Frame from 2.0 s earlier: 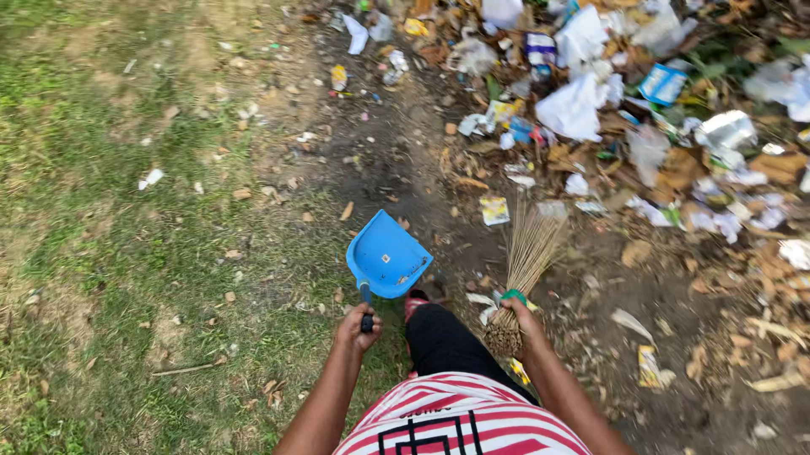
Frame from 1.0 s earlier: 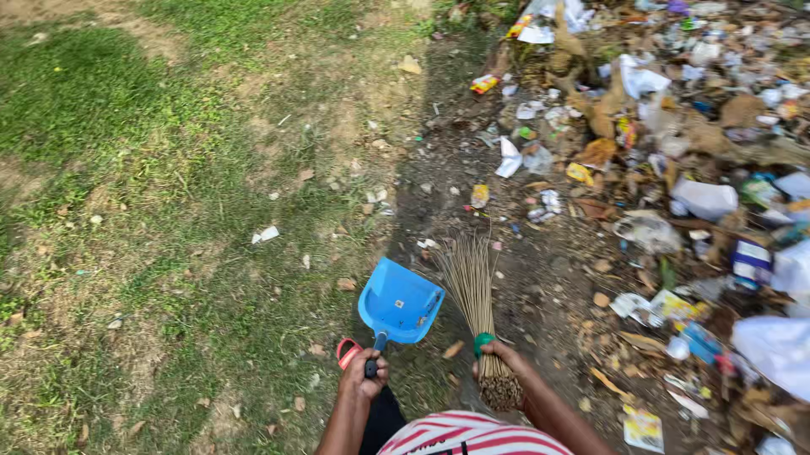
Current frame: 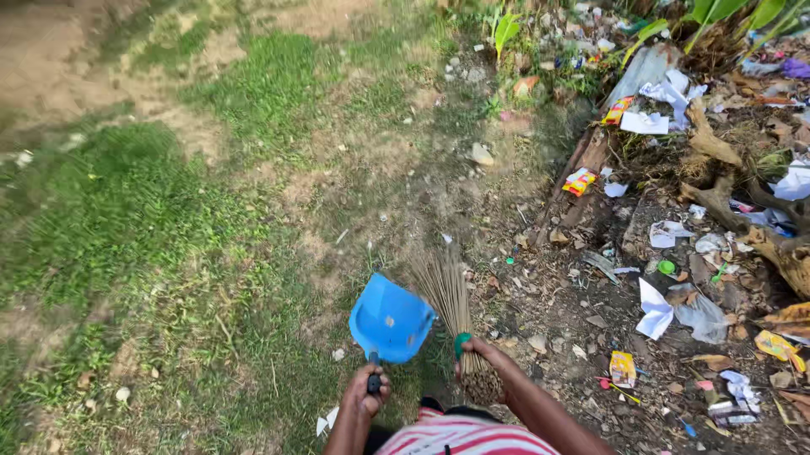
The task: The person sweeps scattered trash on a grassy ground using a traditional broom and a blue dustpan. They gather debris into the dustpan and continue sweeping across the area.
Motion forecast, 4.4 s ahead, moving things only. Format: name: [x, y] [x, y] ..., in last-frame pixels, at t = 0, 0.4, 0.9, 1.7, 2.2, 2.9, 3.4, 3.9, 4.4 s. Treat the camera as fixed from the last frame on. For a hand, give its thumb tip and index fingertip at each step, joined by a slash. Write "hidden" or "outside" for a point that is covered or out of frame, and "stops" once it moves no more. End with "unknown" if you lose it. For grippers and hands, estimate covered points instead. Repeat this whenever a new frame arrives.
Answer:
blue dustpan: [389, 321] [372, 185] [358, 94] [364, 37] outside outside outside stops
stick broom with green band: [456, 322] [416, 193] [386, 92] [387, 25] outside outside outside outside outside
left hand: [377, 356]/[380, 362] [360, 212]/[363, 211] [350, 115]/[351, 119] [355, 48]/[355, 49] [348, 8]/[349, 10] outside outside outside outside
right hand: [469, 345]/[464, 354] [424, 209]/[422, 219] [391, 104]/[390, 115] [390, 31]/[388, 41] outside/[382, 2] outside outside outside outside

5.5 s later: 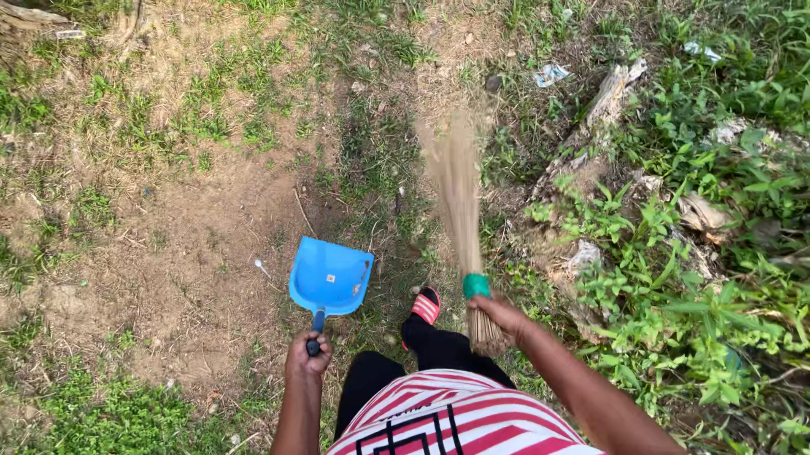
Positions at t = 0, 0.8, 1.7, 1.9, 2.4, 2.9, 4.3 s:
blue dustpan: [329, 278] [334, 157] [336, 81] [344, 75] [357, 34] [356, 54] outside
stick broom with green band: [467, 246] [458, 146] [477, 70] [460, 85] [455, 18] [430, 9] outside
left hand: [315, 325]/[317, 327] [307, 184]/[306, 185] [314, 112]/[313, 116] [320, 97]/[320, 101] [333, 72]/[333, 75] [338, 77]/[338, 81] outside
right hand: [472, 300]/[472, 300] [472, 156]/[468, 167] [460, 109]/[469, 124] [468, 100]/[464, 118] [466, 49]/[461, 68] [439, 43]/[438, 58] outside

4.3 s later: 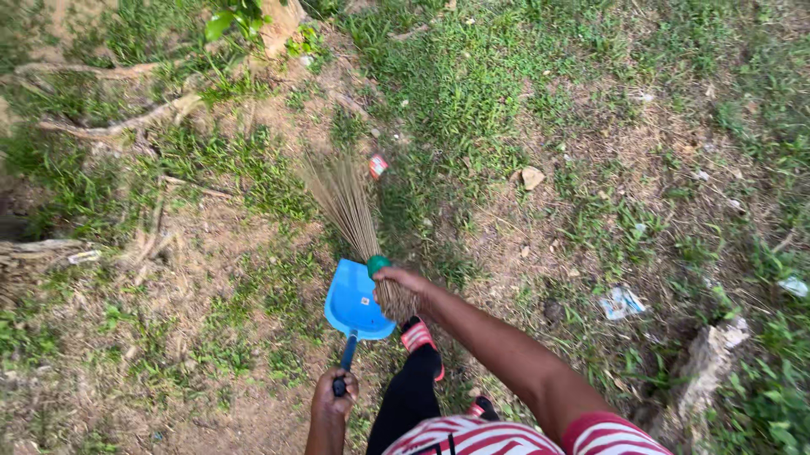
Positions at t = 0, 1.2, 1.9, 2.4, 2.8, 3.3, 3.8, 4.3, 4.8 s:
blue dustpan: [358, 303] [403, 205] [453, 170] [548, 121] [614, 127] [633, 123] [633, 128] [636, 110] [614, 86]
stick broom with green band: [361, 238] [457, 182] [547, 179] [676, 266] [660, 259] [640, 285] [658, 293] [700, 207] [676, 80]
left hand: [343, 362]/[347, 368] [373, 254]/[371, 257] [424, 194]/[424, 197] [506, 140]/[502, 141] [569, 124]/[565, 127] [595, 118]/[589, 120] [597, 119]/[591, 120] [599, 103]/[592, 107] [589, 87]/[583, 89]
right hand: [376, 275]/[373, 289] [463, 213]/[454, 221] [552, 205]/[542, 210] [635, 317]/[670, 323] [621, 266]/[630, 279] [605, 282]/[608, 297] [615, 292]/[624, 314] [662, 229]/[680, 249] [645, 141]/[652, 144]

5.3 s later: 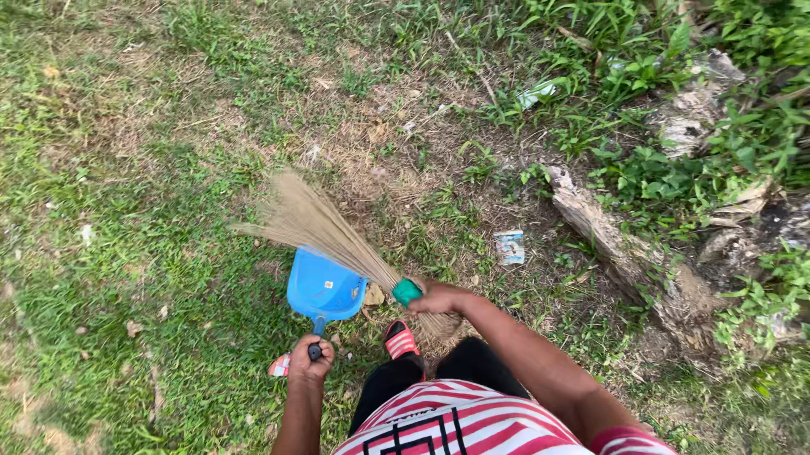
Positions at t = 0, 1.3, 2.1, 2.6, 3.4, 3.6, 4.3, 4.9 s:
blue dustpan: [327, 287] [360, 129] [305, 149] [280, 134] [220, 160] [228, 154] [272, 157] [302, 216]
stick broom with green band: [354, 253] [413, 124] [389, 87] [365, 78] [339, 86] [315, 26] outside [246, 64]
left hand: [319, 329]/[317, 332] [347, 181]/[350, 186] [305, 181]/[306, 185] [281, 176]/[283, 179] [241, 194]/[241, 198] [248, 194]/[252, 197] [311, 193]/[314, 192] [349, 229]/[349, 233]
right hand: [411, 313]/[403, 281] [435, 170]/[433, 157] [437, 130]/[434, 110] [418, 121]/[414, 115] [372, 77]/[380, 97] [349, 45]/[352, 60] [324, 24]/[328, 38] [310, 85]/[320, 97]

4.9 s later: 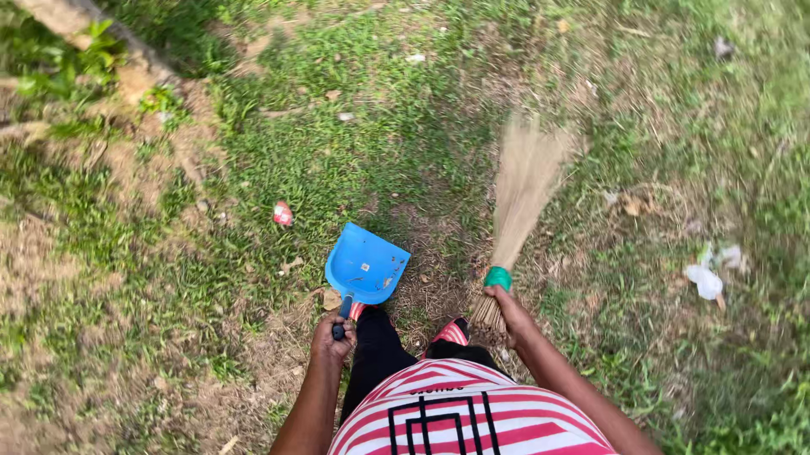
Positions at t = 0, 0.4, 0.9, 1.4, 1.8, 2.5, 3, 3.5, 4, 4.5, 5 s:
blue dustpan: [364, 267] [301, 293] [258, 306] [236, 284] [220, 273] [244, 211] [251, 178] [265, 105] [305, 35] [327, 1] outside
stick broom with green band: [513, 227] [317, 253] [258, 256] [231, 240] [271, 201] [346, 175] [270, 135] [348, 63] [466, 52] outside outside
red and white wrapper: [282, 215] [282, 215] [282, 215] [243, 168] [264, 166] [333, 116] [556, 146] stops
small white scrap: [346, 116] [346, 116] [346, 116] [346, 116] [346, 116] [346, 116] [346, 116] [515, 59] [567, 74] stops
left hand: [344, 313]/[341, 312] [300, 334]/[301, 336] [257, 355]/[257, 358] [239, 342]/[239, 345] [220, 313]/[224, 317] [231, 258]/[232, 261] [235, 216]/[237, 221] [246, 137]/[248, 140] [271, 66]/[273, 70] [295, 18]/[294, 20] outside
right hand: [489, 288]/[481, 295] [338, 302]/[340, 313] [258, 304]/[267, 305] [216, 281]/[215, 298] [282, 210]/[281, 219] [331, 204]/[334, 211] [274, 168]/[272, 178] [317, 100]/[319, 111] [424, 75]/[422, 84] [366, 1]/[358, 15] [366, 0]/[379, 16]

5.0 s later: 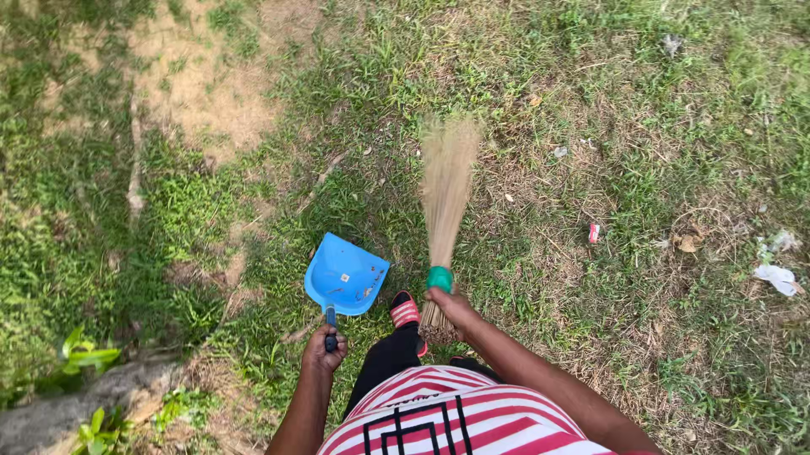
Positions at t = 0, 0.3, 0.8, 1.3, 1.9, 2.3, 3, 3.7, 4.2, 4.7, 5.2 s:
blue dustpan: [343, 277] [351, 261] [372, 233] [406, 214] [462, 179] [507, 167] [572, 144] [639, 119] [692, 108] [706, 93] [713, 95]
stick broom with green band: [444, 227] [428, 223] [428, 226] [490, 205] [563, 184] [549, 143] [675, 179] [715, 254] [758, 190] [790, 237] outside
crumpled white paper scrap: hidden hidden hidden [540, 118] [524, 98] [524, 98] [524, 98] hidden hidden hidden hidden
left hand: [335, 318]/[335, 323] [334, 301]/[334, 304] [348, 271]/[349, 276] [382, 248]/[380, 251] [432, 206]/[432, 212] [470, 194]/[469, 198] [532, 165]/[529, 168] [600, 125]/[594, 130] [649, 97]/[643, 96] [670, 82]/[664, 83] [680, 79]/[671, 83]
right hand: [426, 291]/[435, 285] [427, 248]/[421, 256] [438, 256]/[427, 262] [465, 261]/[462, 265] [525, 231]/[527, 232] [537, 171]/[528, 180] [635, 208]/[623, 212] [690, 287]/[669, 297] [761, 193]/[744, 191] [763, 225]/[738, 223] [782, 190]/[758, 189]

